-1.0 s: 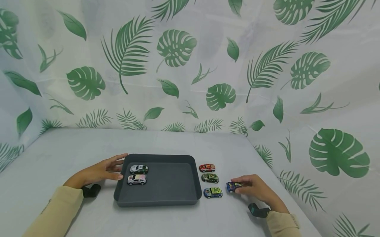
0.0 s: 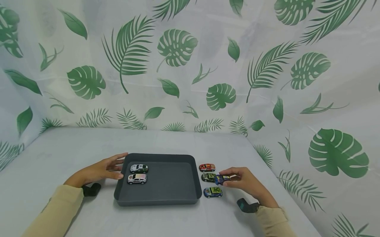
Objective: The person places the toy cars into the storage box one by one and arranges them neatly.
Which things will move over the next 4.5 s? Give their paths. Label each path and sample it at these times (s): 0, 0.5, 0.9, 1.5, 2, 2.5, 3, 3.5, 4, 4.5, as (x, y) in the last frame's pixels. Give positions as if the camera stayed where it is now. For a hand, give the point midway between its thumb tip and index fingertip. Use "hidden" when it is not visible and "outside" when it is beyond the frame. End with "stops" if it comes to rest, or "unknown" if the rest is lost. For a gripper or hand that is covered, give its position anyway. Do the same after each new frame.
dark blue toy car: (223, 180) (213, 178) (205, 178) (192, 178) (182, 180) (173, 182) (165, 184) (158, 184) (150, 186) (144, 188)
right hand: (227, 178) (218, 176) (209, 176) (197, 174) (187, 176) (178, 179) (169, 181) (163, 181) (155, 183) (149, 185)

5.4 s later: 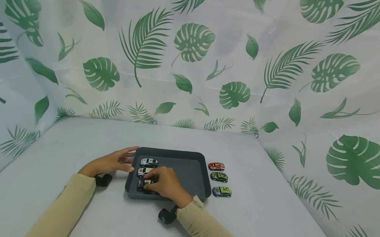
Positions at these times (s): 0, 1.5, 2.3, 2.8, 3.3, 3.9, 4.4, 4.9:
right hand: (151, 183) (174, 176) (189, 171) (203, 166) (213, 163) (220, 161) (223, 162) (223, 164)

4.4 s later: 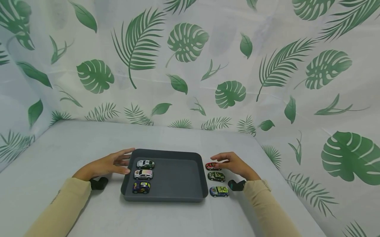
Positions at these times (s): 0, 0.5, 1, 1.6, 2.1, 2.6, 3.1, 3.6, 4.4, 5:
red toy car: (214, 166) (214, 166) (214, 166) (215, 164) (215, 162) (210, 160) (204, 159) (196, 158) (183, 159) (177, 161)
right hand: (219, 161) (220, 163) (220, 166) (221, 163) (222, 162) (217, 160) (210, 160) (203, 159) (191, 159) (185, 161)

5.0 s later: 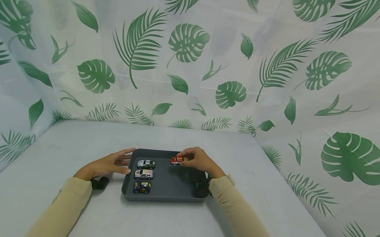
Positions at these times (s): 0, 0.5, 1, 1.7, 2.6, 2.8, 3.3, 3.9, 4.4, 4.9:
red toy car: (178, 161) (174, 163) (170, 165) stops
right hand: (185, 161) (182, 162) (178, 163) (175, 164) (176, 160) (177, 160) (177, 161) (185, 159) (192, 160) (199, 161)

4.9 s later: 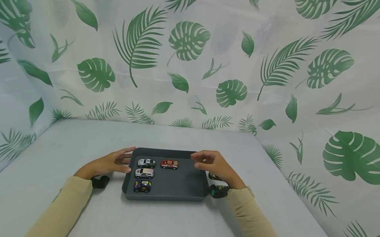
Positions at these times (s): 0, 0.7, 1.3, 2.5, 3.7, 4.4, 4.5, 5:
green camouflage toy car: (217, 176) (217, 176) (217, 176) (218, 175) (218, 169) (210, 167) (209, 167) (203, 166)
right hand: (199, 161) (210, 161) (219, 163) (224, 173) (224, 169) (216, 167) (215, 167) (209, 167)

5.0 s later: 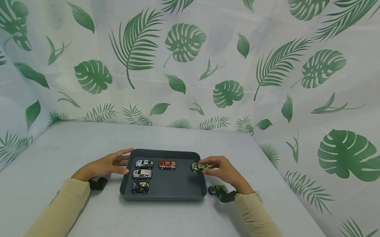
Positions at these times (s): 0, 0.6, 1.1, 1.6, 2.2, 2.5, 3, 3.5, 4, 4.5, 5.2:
green camouflage toy car: (200, 167) (191, 169) (183, 171) (176, 172) (170, 174) (168, 174) stops
right hand: (207, 167) (199, 168) (191, 171) (183, 172) (177, 174) (176, 173) (175, 173) (175, 172) (179, 172) (181, 176) (192, 173)

